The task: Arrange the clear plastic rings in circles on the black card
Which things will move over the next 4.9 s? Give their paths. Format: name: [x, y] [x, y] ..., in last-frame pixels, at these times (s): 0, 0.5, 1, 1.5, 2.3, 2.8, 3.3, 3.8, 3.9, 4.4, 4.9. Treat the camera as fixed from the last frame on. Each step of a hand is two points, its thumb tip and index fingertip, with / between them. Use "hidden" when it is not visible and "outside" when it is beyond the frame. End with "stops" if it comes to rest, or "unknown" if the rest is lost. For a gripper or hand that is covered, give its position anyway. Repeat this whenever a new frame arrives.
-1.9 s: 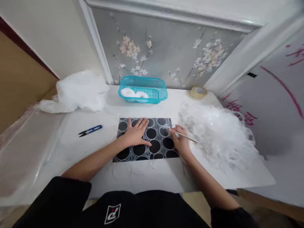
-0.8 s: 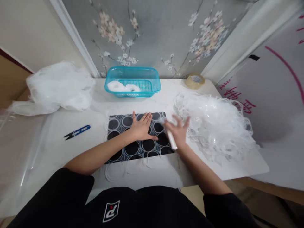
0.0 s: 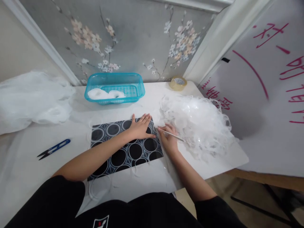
white stick tool: [171, 134] [172, 131] [173, 132] [171, 133] [202, 103] [173, 131] [170, 132] [196, 123] [202, 121] [161, 140] [157, 139]
left hand: [156, 136]/[152, 116] [157, 137]/[152, 116] [156, 137]/[152, 116] [156, 137]/[153, 116] [155, 138]/[151, 116] [155, 137]/[151, 116] [155, 137]/[150, 116] [156, 140]/[152, 117] [156, 140]/[152, 117] [143, 144]/[144, 120] [143, 144]/[145, 120]
right hand: [161, 128]/[160, 129] [158, 129]/[157, 131] [158, 129]/[157, 131] [158, 130]/[156, 132] [197, 101]/[196, 104] [158, 129]/[156, 132] [158, 129]/[155, 134] [176, 118]/[171, 117] [189, 113]/[183, 111] [146, 137]/[144, 139] [144, 138]/[142, 139]

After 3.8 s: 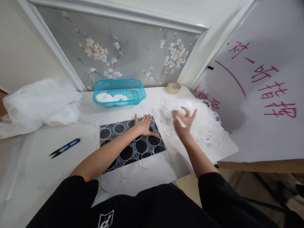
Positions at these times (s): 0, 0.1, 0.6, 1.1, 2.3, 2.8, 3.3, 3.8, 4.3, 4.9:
white stick tool: [191, 116] [196, 114] [163, 133] [159, 133] hidden [147, 135] [148, 137] [146, 141] [149, 124] [147, 136]
left hand: [158, 135]/[153, 116] [158, 135]/[153, 116] [147, 139]/[146, 119] [147, 139]/[147, 118] [145, 139]/[144, 117] [136, 142]/[133, 123] [136, 143]/[132, 123] [135, 143]/[132, 124] [136, 147]/[133, 124] [138, 144]/[134, 124]
right hand: [174, 114]/[170, 113] [185, 108]/[180, 108] [150, 132]/[148, 134] [148, 133]/[146, 135] unknown

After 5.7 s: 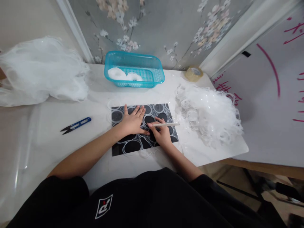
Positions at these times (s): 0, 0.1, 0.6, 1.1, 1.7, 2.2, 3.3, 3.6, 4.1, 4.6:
white stick tool: [162, 125] [163, 126] [166, 116] [160, 109] [166, 108] [182, 107] [167, 118] [163, 117] [214, 104] [179, 102]
sheet of clear plastic rings: [143, 129] [143, 130] [142, 132] [140, 133] [141, 135] [143, 135] [152, 136] [151, 137] [152, 138] [152, 136]
small bunch of clear plastic rings: hidden hidden hidden hidden hidden hidden hidden hidden [151, 110] [161, 113]
right hand: [149, 125]/[147, 126] [148, 127]/[146, 127] [157, 113]/[153, 113] [147, 112]/[144, 115] [153, 112]/[152, 115] [172, 101]/[169, 105] [159, 133]/[159, 132] [156, 131]/[156, 132] [215, 98]/[207, 99] [167, 108]/[169, 114]

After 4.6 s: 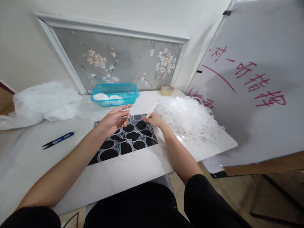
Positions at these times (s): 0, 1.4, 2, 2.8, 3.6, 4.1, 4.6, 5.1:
sheet of clear plastic rings: [124, 138] [103, 144] stops
small bunch of clear plastic rings: [126, 115] [80, 122] [63, 98] [59, 107] [58, 108] [68, 107] [73, 110] [96, 109]
left hand: [130, 112]/[132, 106] [37, 109]/[63, 110] [38, 103]/[28, 97] [34, 107]/[38, 108] [40, 115]/[31, 124] [33, 112]/[36, 125] [31, 109]/[31, 124] [57, 107]/[58, 118]
right hand: [143, 117]/[147, 122] [113, 112]/[104, 120] [94, 91]/[96, 100] [79, 103]/[75, 107] [83, 102]/[84, 106] [97, 89]/[92, 96] [100, 88]/[81, 91] [113, 82]/[95, 77]

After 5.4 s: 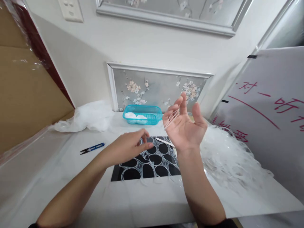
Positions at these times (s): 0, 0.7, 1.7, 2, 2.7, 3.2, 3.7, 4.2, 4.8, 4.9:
white stick tool: [164, 141] [163, 140] [154, 144] [151, 151] [151, 155] [144, 150] [141, 173] [171, 143] [137, 153] [138, 154]
sheet of clear plastic rings: [147, 159] [147, 159] [144, 156] [144, 156] [144, 156] [142, 157] stops
left hand: [154, 144]/[151, 139] [122, 209]/[121, 202] [139, 183]/[141, 171] [139, 181]/[139, 167] [140, 181]/[139, 167] [139, 182]/[137, 165] [141, 183]/[137, 164] [139, 184]/[135, 166] [138, 187]/[130, 165] [138, 187]/[130, 165]
right hand: [197, 102]/[186, 92] [165, 143]/[169, 144] [154, 134]/[146, 142] [144, 149]/[143, 149] [143, 154]/[143, 155] [135, 153]/[133, 154] [134, 161]/[134, 162] [161, 133]/[163, 138] [121, 157]/[124, 160] [122, 158]/[124, 161]

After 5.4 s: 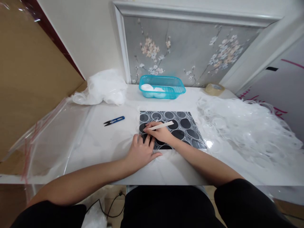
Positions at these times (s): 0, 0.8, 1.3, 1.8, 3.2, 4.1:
white stick tool: [159, 126] [185, 103] [223, 75] [240, 73] [205, 142] [188, 134]
sheet of clear plastic rings: [169, 130] [170, 130] [191, 126] [193, 133] [179, 129] [177, 130]
left hand: [161, 153]/[153, 137] [159, 151]/[153, 136] [155, 117]/[148, 118] [148, 138]/[138, 148] [101, 89]/[99, 95] [157, 75]/[155, 78]
right hand: [145, 130]/[146, 132] [165, 100]/[167, 105] [168, 84]/[172, 91] [184, 78]/[190, 84] [183, 130]/[180, 132] [198, 81]/[194, 74]

